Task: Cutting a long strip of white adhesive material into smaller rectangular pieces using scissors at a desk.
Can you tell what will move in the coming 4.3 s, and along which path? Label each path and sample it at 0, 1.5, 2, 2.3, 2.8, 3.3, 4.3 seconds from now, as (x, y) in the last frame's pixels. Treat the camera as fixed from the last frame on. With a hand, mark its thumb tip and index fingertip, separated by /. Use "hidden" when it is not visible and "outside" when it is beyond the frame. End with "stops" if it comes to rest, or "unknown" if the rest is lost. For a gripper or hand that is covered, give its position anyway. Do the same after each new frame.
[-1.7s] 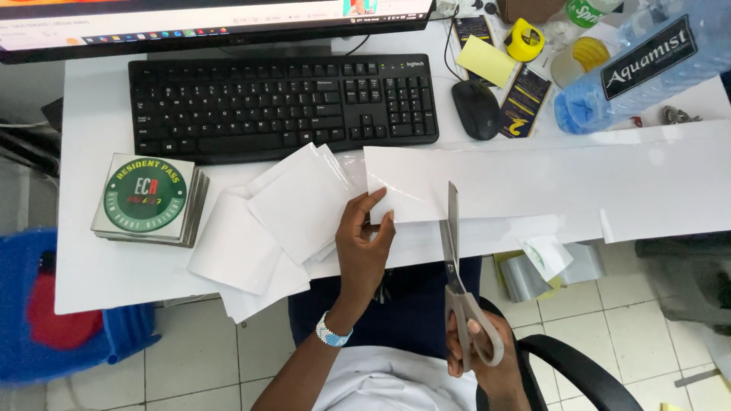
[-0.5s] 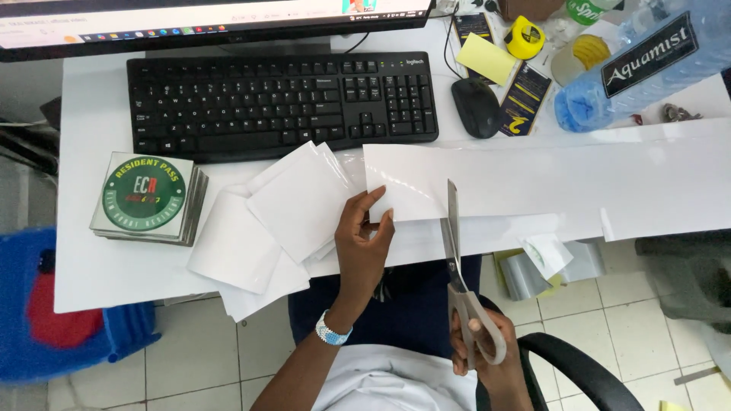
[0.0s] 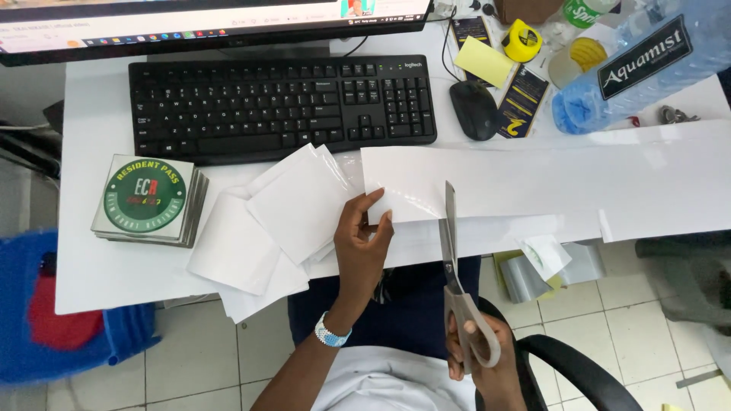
grey-handled scissors: (455, 285) (419, 291) (417, 291) (416, 292) (421, 292) (417, 278) (416, 264)
long white adhesive strip: (537, 180) (506, 191) stops
left hand: (387, 215)/(382, 191) (399, 218)/(415, 212) (398, 217)/(407, 200) (398, 218)/(409, 202) stops
right hand: (461, 321)/(451, 333) (428, 329)/(414, 340) (427, 330)/(414, 341) (426, 332)/(416, 341) (425, 331)/(422, 340) (425, 315)/(413, 326) (422, 302)/(415, 312)

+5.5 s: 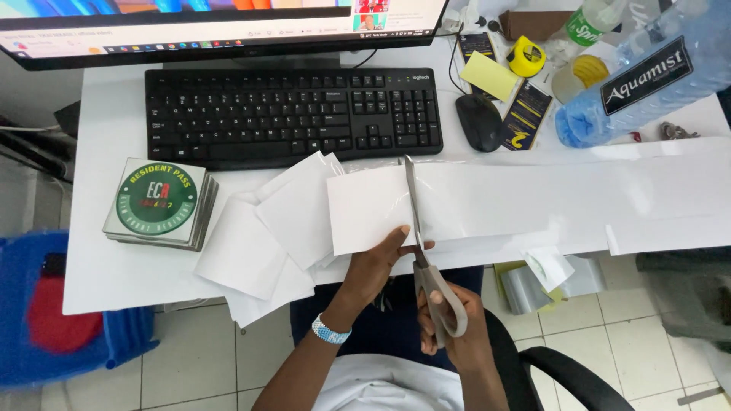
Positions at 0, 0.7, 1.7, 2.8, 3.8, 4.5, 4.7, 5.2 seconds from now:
grey-handled scissors: (423, 258) (428, 255) (462, 262) (450, 297) (438, 280) stops
long white adhesive strip: (520, 199) (560, 195) (564, 193) (535, 188) (529, 189) stops
white rectangular adhesive piece: hidden (362, 211) (324, 210) stops
left hand: (409, 225)/(408, 240) (400, 217)/(404, 203) (430, 222)/(423, 220) (387, 200)/(391, 184) (385, 205)/(376, 179) stops
right hand: (427, 291)/(421, 307) (434, 296)/(428, 305) (482, 310)/(459, 316) (469, 337)/(445, 348) (449, 319)/(430, 324) stops

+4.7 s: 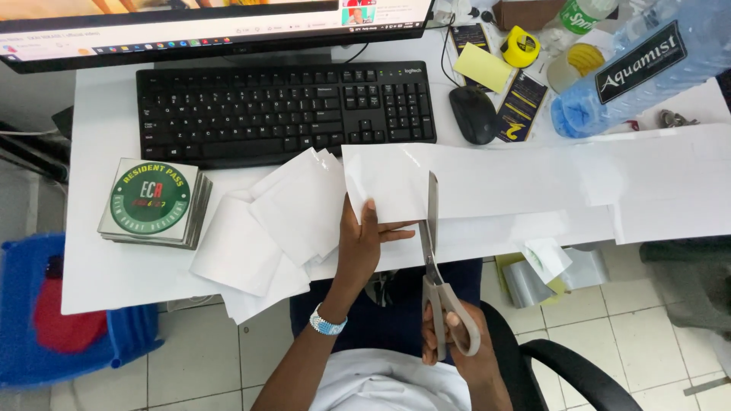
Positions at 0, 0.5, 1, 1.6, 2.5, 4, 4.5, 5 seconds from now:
grey-handled scissors: (433, 271) (433, 271) (431, 270) (433, 272) (432, 272) (416, 280) (415, 272) (415, 273)
long white adhesive strip: (516, 179) (517, 180) (515, 179) (515, 179) (516, 180) (499, 179) stops
left hand: (373, 200)/(366, 175) (373, 201)/(364, 175) (372, 199)/(363, 175) (372, 201)/(365, 175) (372, 200)/(364, 174) (403, 212)/(418, 214) (402, 214)/(419, 216) (402, 215)/(418, 221)
right hand: (448, 312)/(424, 319) (447, 311)/(425, 319) (445, 311)/(424, 317) (438, 315)/(427, 321) (438, 312)/(430, 321) (427, 319)/(414, 329) (428, 308)/(409, 320) (420, 313)/(412, 322)

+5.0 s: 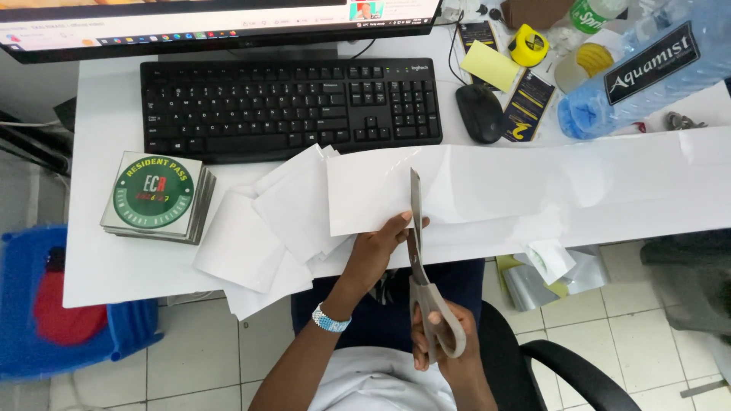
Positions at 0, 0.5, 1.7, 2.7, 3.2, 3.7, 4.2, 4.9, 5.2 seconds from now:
grey-handled scissors: (419, 273) (420, 274) (421, 275) (420, 257) (421, 258) (422, 251) (420, 246) (478, 247) (477, 259)
long white adhesive strip: (505, 182) (504, 181) (504, 182) (504, 183) (507, 184) (508, 184) (509, 182) (541, 177) (535, 182)
left hand: (408, 214)/(423, 221) (408, 213)/(423, 213) (409, 215)/(393, 241) (411, 215)/(421, 222) (410, 216)/(413, 236) (411, 218)/(426, 231) (410, 218)/(429, 219) (404, 218)/(390, 177) (369, 214)/(389, 199)
right hand: (423, 313)/(415, 321) (425, 313)/(417, 321) (423, 313)/(420, 323) (422, 292)/(417, 305) (424, 294)/(419, 306) (426, 289)/(420, 300) (422, 284)/(420, 296) (489, 292)/(466, 297) (488, 309)/(465, 311)

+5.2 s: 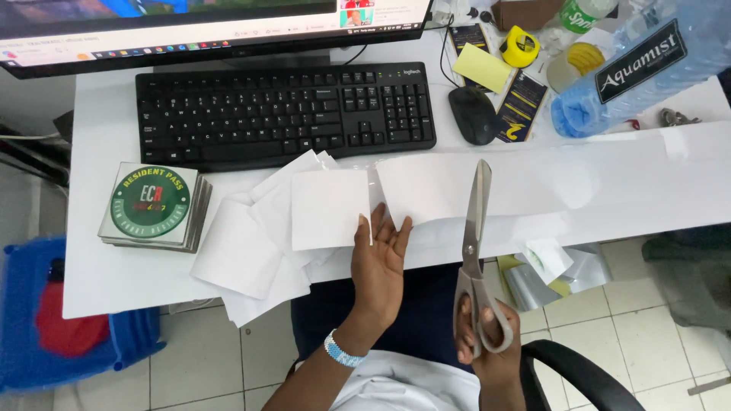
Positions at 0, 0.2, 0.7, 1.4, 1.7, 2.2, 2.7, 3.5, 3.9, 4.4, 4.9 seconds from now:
grey-handled scissors: (472, 259) (470, 275) (474, 320) (464, 320) (458, 304) (452, 281) (449, 278) (450, 277) (445, 283) stops
long white adhesive strip: (525, 182) (527, 182) (510, 181) (498, 180) (502, 181) (500, 181) (500, 180) (499, 180) (492, 184) (489, 182) (486, 181)
left hand: (362, 217)/(382, 202) (380, 220)/(390, 214) (380, 218)/(382, 220) (366, 204)/(370, 199) (368, 206)/(371, 200) (367, 207)/(370, 201) (367, 207)/(372, 200) (375, 208)/(376, 205) (417, 209)/(392, 183) (408, 210)/(405, 194) (410, 208)/(410, 223)
right hand: (483, 309)/(461, 312) (484, 329)/(463, 331) (506, 379)/(480, 381) (499, 369)/(468, 375) (485, 352)/(458, 360) (472, 327)/(449, 334) (470, 322)/(446, 329) (464, 322)/(448, 327) (457, 327)/(447, 334) (457, 327)/(438, 333) (455, 325)/(441, 333)

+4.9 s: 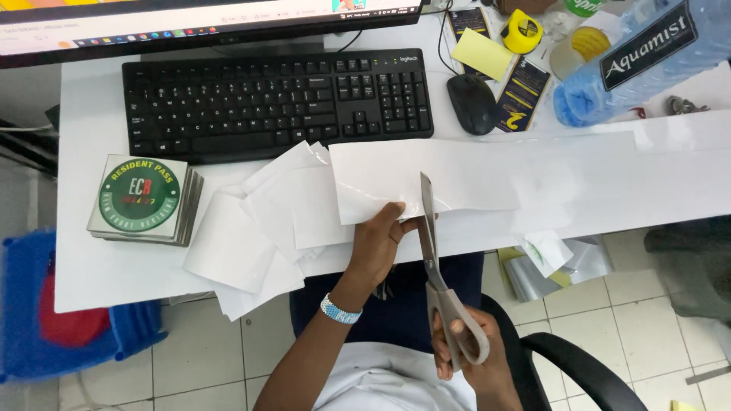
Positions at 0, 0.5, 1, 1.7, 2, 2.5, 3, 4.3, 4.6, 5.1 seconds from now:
grey-handled scissors: (435, 277) (437, 280) (434, 268) (433, 267) (433, 267) (434, 268) (430, 248) (432, 242) (436, 238) (436, 235)
left hand: (404, 202)/(405, 217) (406, 203)/(400, 219) (407, 207)/(418, 200) (406, 207)/(420, 205) (405, 207)/(414, 204) (407, 209)/(413, 217) (409, 213)/(409, 220) (410, 212)/(414, 190) (409, 221)/(414, 202) (411, 219)/(417, 202)
right hand: (449, 320)/(436, 328) (446, 320)/(439, 328) (446, 308)/(432, 318) (442, 308)/(434, 318) (443, 308)/(435, 317) (444, 308)/(436, 316) (446, 284)/(428, 300) (446, 281)/(429, 289) (455, 272)/(431, 285) (453, 273)/(436, 278)

